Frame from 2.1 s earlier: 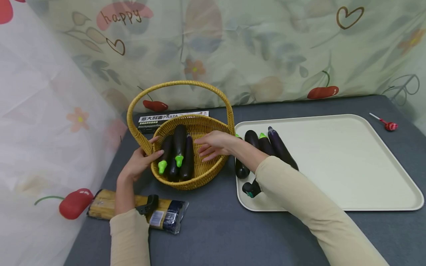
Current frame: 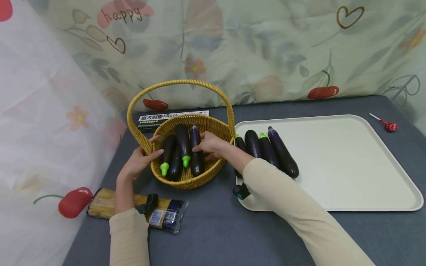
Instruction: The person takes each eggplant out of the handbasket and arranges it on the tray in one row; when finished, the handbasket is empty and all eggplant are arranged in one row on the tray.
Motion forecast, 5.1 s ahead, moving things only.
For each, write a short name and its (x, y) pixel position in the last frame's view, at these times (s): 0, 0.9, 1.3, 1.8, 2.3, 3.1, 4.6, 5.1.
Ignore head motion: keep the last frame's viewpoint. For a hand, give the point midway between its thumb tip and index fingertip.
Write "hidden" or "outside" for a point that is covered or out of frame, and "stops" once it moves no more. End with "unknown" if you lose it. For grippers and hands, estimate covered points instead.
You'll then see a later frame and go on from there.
long eggplant with purple stem: (196, 151) (201, 141) (209, 143) (231, 152) (259, 158) (299, 143) (296, 151) (296, 151)
right hand: (196, 143) (200, 130) (207, 133) (226, 140) (253, 146) (293, 132) (290, 138) (292, 124)

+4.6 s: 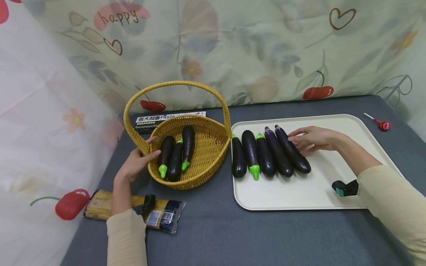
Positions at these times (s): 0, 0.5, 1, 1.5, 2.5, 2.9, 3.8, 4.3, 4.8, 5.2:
dark eggplant with green stem: (188, 147) (188, 147) (188, 147) (188, 147) (188, 147) (189, 147) (185, 147) (187, 143) (192, 139) (198, 144)
right hand: (286, 138) (288, 124) (259, 132) (222, 136) (197, 131) (197, 131) (187, 138) (188, 137) (193, 132) (200, 137)

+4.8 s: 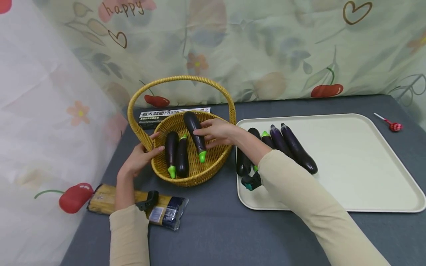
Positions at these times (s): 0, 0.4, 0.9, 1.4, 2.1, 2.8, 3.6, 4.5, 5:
dark eggplant with green stem: (196, 135) (202, 141) (227, 152) (257, 159) (303, 140) (312, 144) (309, 146) stops
right hand: (198, 128) (205, 133) (227, 145) (257, 151) (300, 133) (311, 137) (306, 139) (305, 119) (265, 131)

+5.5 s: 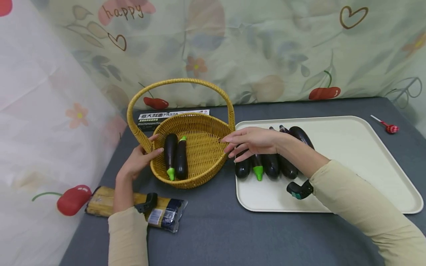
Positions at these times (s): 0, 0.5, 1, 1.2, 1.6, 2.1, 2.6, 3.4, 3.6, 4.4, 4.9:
plump eggplant with green stem: (181, 157) (181, 157) (181, 157) (181, 157) (180, 158) (181, 158) (190, 149) (198, 139) (202, 139) (245, 152) (279, 150)
right hand: (225, 141) (197, 144) (186, 149) (184, 152) (178, 156) (179, 158) (189, 148) (201, 136) (205, 137) (247, 149) (280, 148)

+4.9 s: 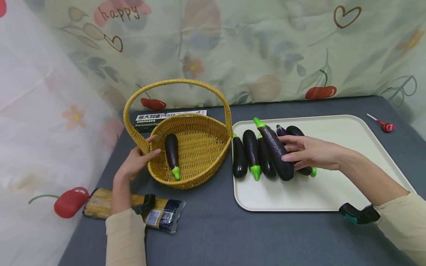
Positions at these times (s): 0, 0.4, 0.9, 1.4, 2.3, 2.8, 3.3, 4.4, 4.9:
plump eggplant with green stem: (276, 149) (308, 138) (323, 144) (321, 148) stops
right hand: (277, 147) (307, 138) (322, 142) (321, 146) (316, 148) (317, 146) (320, 141) (284, 124) (243, 137)

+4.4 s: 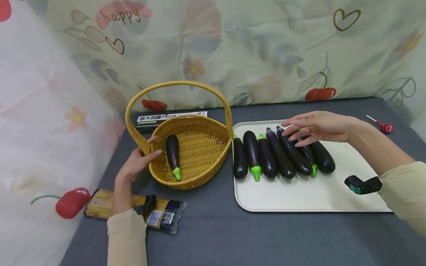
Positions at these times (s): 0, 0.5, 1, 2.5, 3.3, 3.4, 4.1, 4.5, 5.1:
eggplant with wide green cap: (174, 156) (174, 156) (174, 156) (168, 156) (166, 156) (166, 156) (179, 147) (193, 141) (224, 150)
right hand: (284, 126) (243, 138) (213, 140) (172, 151) (163, 158) (164, 157) (182, 145) (197, 139) (227, 147)

